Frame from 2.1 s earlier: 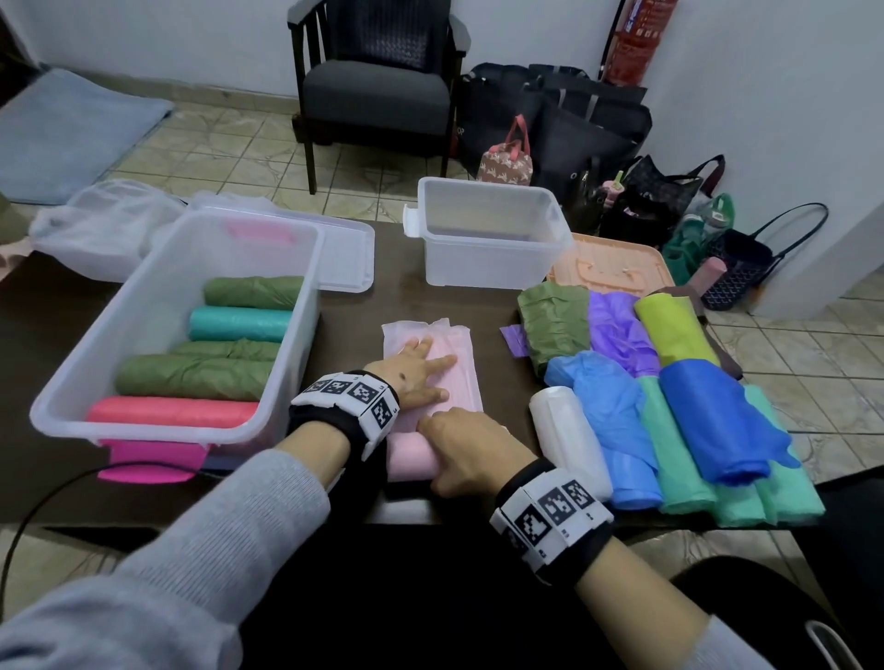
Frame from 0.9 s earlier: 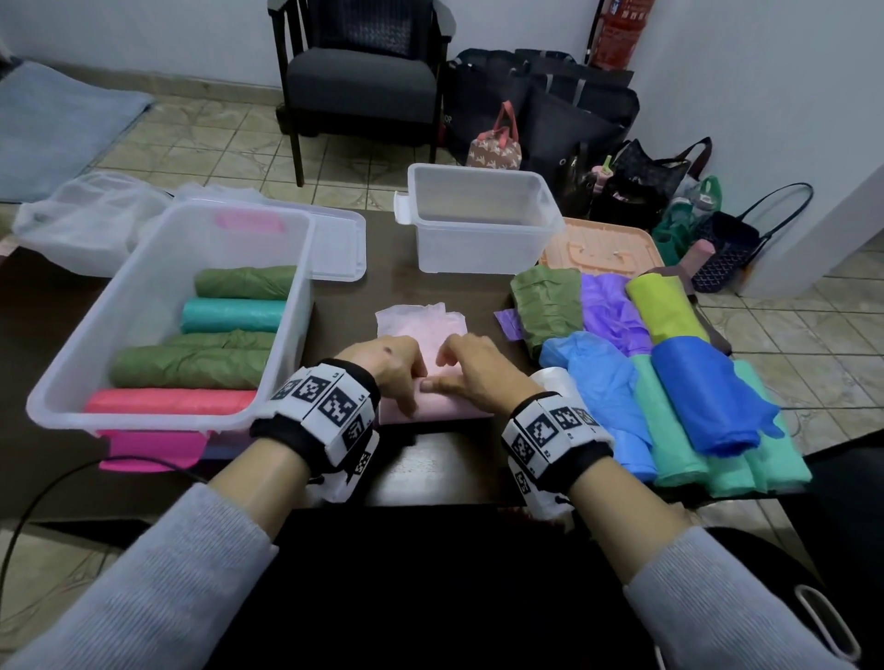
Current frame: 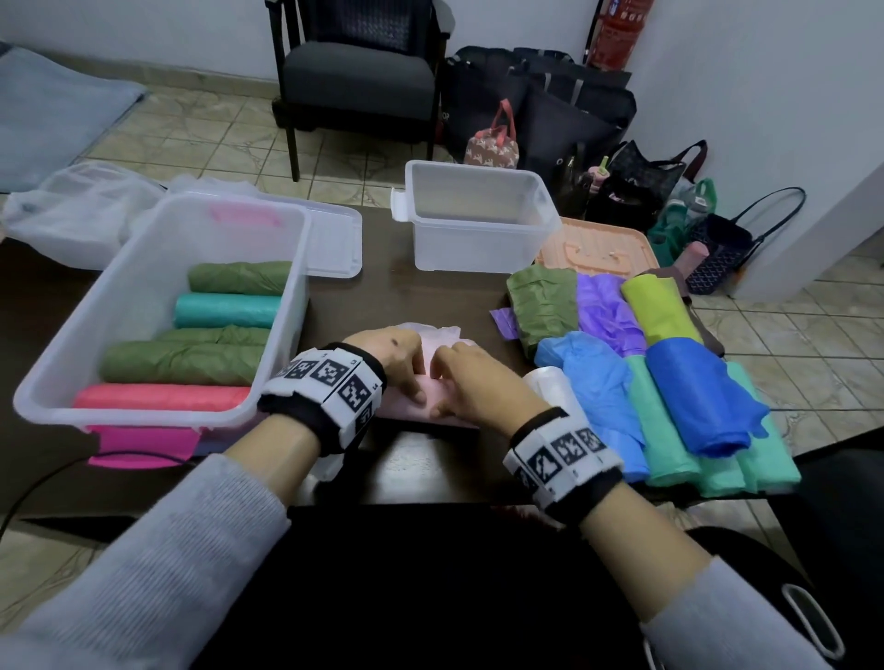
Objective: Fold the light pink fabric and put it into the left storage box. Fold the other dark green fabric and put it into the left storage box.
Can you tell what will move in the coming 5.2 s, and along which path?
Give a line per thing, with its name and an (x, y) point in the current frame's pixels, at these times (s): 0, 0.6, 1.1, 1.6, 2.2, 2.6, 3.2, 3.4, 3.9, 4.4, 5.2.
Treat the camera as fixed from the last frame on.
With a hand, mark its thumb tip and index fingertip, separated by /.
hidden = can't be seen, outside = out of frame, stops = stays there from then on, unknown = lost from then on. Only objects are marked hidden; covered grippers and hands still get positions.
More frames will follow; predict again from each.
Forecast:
light pink fabric: (427, 381) (430, 372) (433, 374) (421, 380) (329, 235) (152, 216) (169, 323) (148, 329) (207, 328) stops
clear storage box with pink latches: (177, 322) (177, 322) (177, 322) (177, 322) (177, 322) (208, 333) (190, 324) (190, 328) (209, 323) (220, 324) (186, 328)
left hand: (424, 401)/(421, 384) (413, 396)/(422, 365) (415, 384)/(424, 366) (414, 371)/(421, 356) (154, 213)/(137, 228) (97, 295)/(100, 327) (48, 307)/(72, 345) (46, 311)/(67, 349) (81, 295)/(96, 331) (95, 294)/(100, 316) (442, 395)/(421, 357)
right hand: (429, 411)/(435, 369) (435, 386)/(431, 360) (425, 416)/(424, 327) (409, 400)/(436, 362) (316, 258)/(343, 252) (145, 246)/(202, 230) (149, 326)/(195, 290) (140, 345)/(146, 294) (282, 290)/(306, 236) (287, 278)/(312, 243) (526, 305)/(536, 297)

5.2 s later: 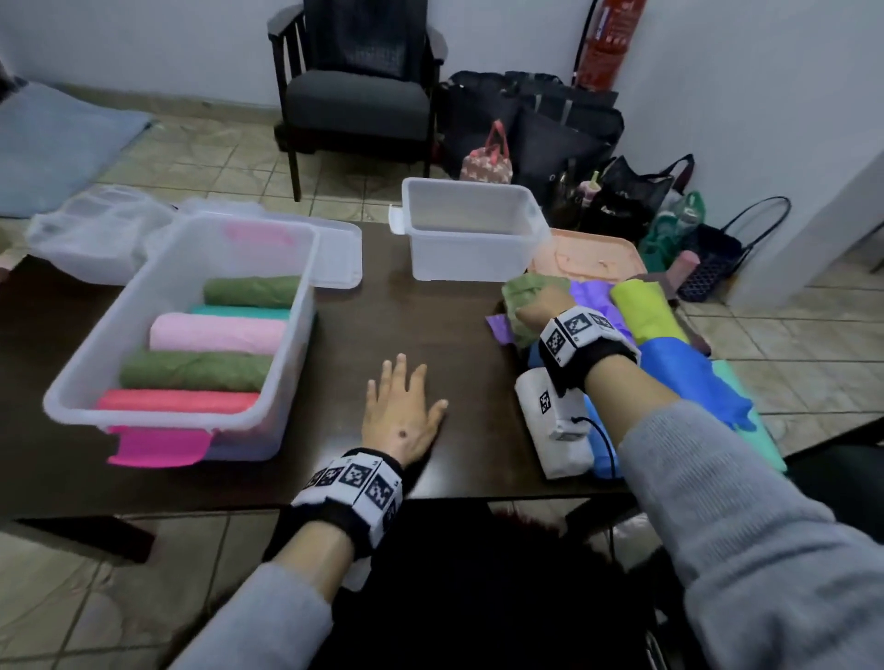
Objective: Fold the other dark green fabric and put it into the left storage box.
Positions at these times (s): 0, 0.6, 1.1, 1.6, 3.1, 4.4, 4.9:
dark green fabric: (528, 303) (465, 315) (446, 317) (450, 303) (407, 339) (404, 362) (403, 361)
purple fabric: (594, 298) (550, 308) (538, 310) (519, 322) stops
left hand: (440, 396)/(420, 361) (439, 404)/(419, 364) (437, 404)/(407, 364) (427, 400)/(399, 356) (399, 272)/(387, 266) (423, 385)/(423, 336) (394, 369)/(401, 362)
right hand: (518, 309)/(528, 303) (453, 342)/(498, 295) (450, 352)/(472, 319) (436, 334)/(469, 298) (432, 447)/(416, 402) (392, 486)/(407, 431) (393, 445)/(399, 392)

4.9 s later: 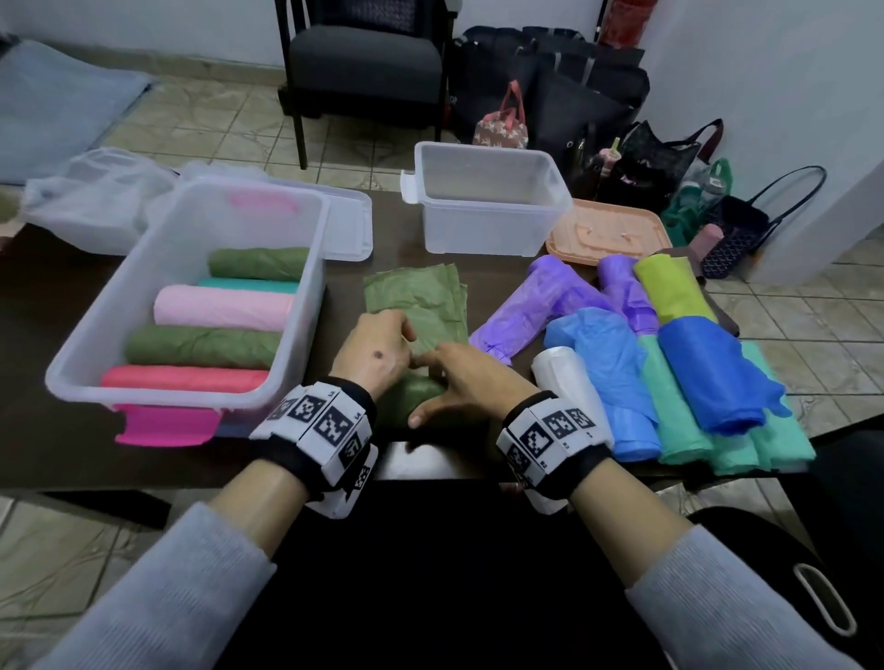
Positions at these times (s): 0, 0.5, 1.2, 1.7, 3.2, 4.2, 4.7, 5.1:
dark green fabric: (417, 338) (416, 328) (427, 357) (425, 352) (422, 370) (400, 324) (267, 210) (232, 174)
clear storage box with pink latches: (203, 307) (203, 307) (203, 307) (203, 307) (203, 307) (203, 307) (219, 309) (223, 308)
left hand: (407, 346)/(414, 340) (411, 429)/(415, 369) (407, 414)/(417, 375) (418, 424)/(408, 378) (401, 400)/(411, 351) (358, 253)/(345, 208) (128, 241)/(110, 248) unknown
right hand: (406, 425)/(412, 370) (407, 397)/(416, 353) (432, 418)/(436, 405) (443, 427)/(436, 384) (420, 385)/(432, 356) (394, 360)/(425, 331) (250, 240)/(291, 220) (208, 207)/(261, 192)

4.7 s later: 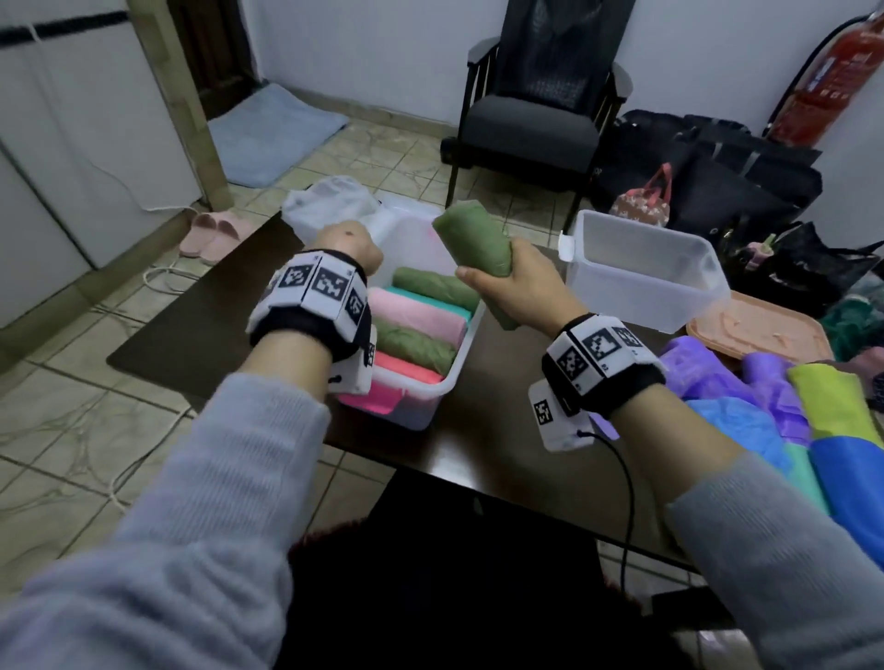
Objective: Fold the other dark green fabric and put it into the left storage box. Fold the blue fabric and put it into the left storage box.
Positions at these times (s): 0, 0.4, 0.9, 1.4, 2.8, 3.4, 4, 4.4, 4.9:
dark green fabric: (478, 249) (458, 217) (435, 211) (406, 263) (453, 294) stops
light blue fabric: (739, 432) (739, 432) (739, 432) (739, 432) (739, 432) (767, 457) (798, 422) (658, 392) (602, 411)
clear storage box with pink latches: (407, 315) (411, 315) (415, 315) (414, 308) (436, 317) stops
white fabric roll: (699, 489) (699, 489) (699, 489) (699, 489) (699, 489) (699, 489) (699, 489) (710, 479) (726, 463)
right hand: (458, 269)/(487, 259) (435, 238)/(467, 233) (418, 238)/(456, 219) (392, 279)/(430, 256) (578, 332)/(572, 320) (736, 481)/(748, 478) (750, 427)/(786, 426) (636, 393)/(654, 387) (633, 386)/(625, 406)

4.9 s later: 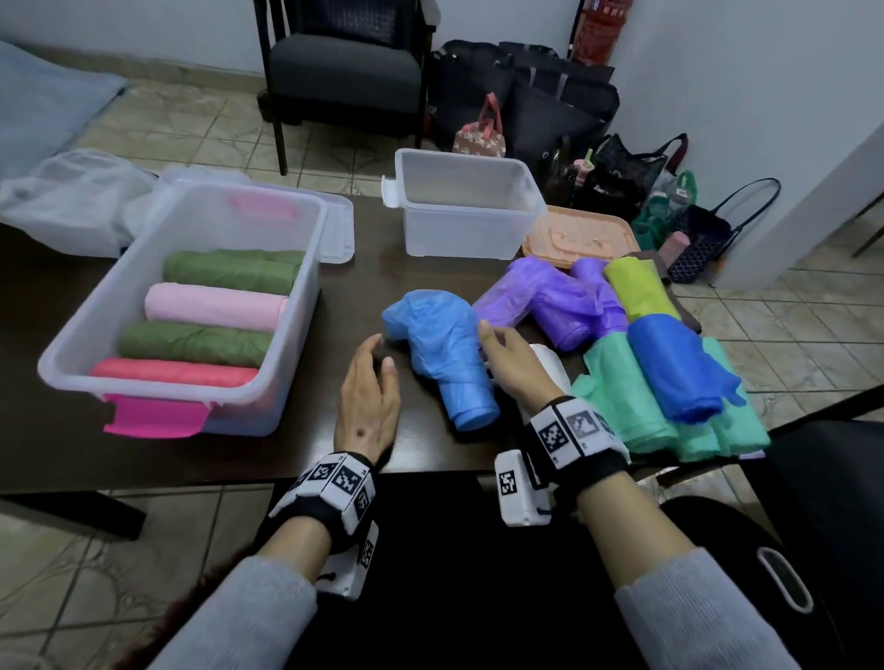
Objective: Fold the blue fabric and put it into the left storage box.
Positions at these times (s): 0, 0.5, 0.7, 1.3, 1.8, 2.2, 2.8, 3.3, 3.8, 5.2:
light blue fabric: (447, 352) (447, 352) (441, 352) (426, 358) (432, 325) (428, 333) (428, 316) (425, 291) (406, 338) (401, 340)
white fabric roll: (552, 370) (579, 390) stops
left hand: (383, 360)/(377, 334) (385, 361)/(382, 337) (382, 363)/(380, 337) (384, 352)/(372, 367) (412, 280)/(375, 250) (422, 348)/(400, 354) (438, 213)/(433, 221) (418, 82)/(408, 83) (443, 342)/(417, 320) (423, 337)/(415, 308)
right hand: (472, 319)/(475, 340) (486, 345)/(493, 338) (434, 389)/(460, 345) (459, 404)/(480, 361) (446, 397)/(463, 365) (442, 432)/(432, 388) (437, 462)/(416, 419) (434, 467)/(414, 426) (438, 468)/(417, 426) (421, 481)/(405, 414)

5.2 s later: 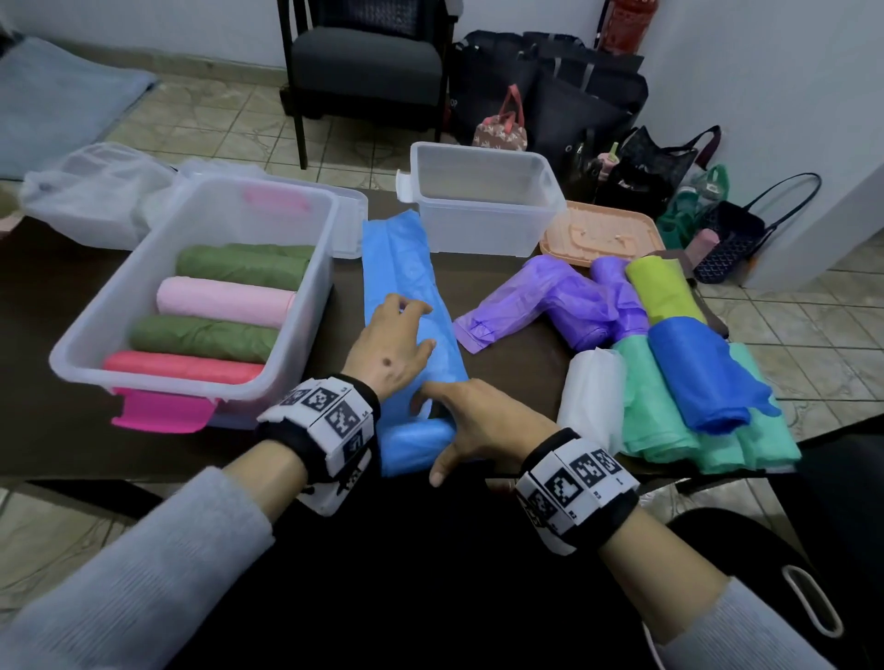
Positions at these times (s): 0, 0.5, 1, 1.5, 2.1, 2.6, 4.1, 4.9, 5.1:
light blue fabric: (412, 338) (410, 337) (420, 343) (417, 332) (409, 335) (410, 338) (414, 322) (418, 373) (421, 366)
left hand: (434, 336)/(427, 306) (425, 461)/(429, 405) (408, 446)/(426, 409) (413, 433)/(427, 384) (411, 410)/(414, 381) (415, 393)/(403, 394) (406, 395)/(410, 356) (409, 426)/(412, 389) (406, 409)/(415, 383)
right hand: (427, 483)/(414, 415) (422, 455)/(420, 401) (438, 462)/(435, 414) (436, 422)/(436, 387) (427, 422)/(419, 390) (439, 424)/(429, 406) (431, 372)/(422, 357) (435, 442)/(424, 402) (431, 423)/(422, 398)

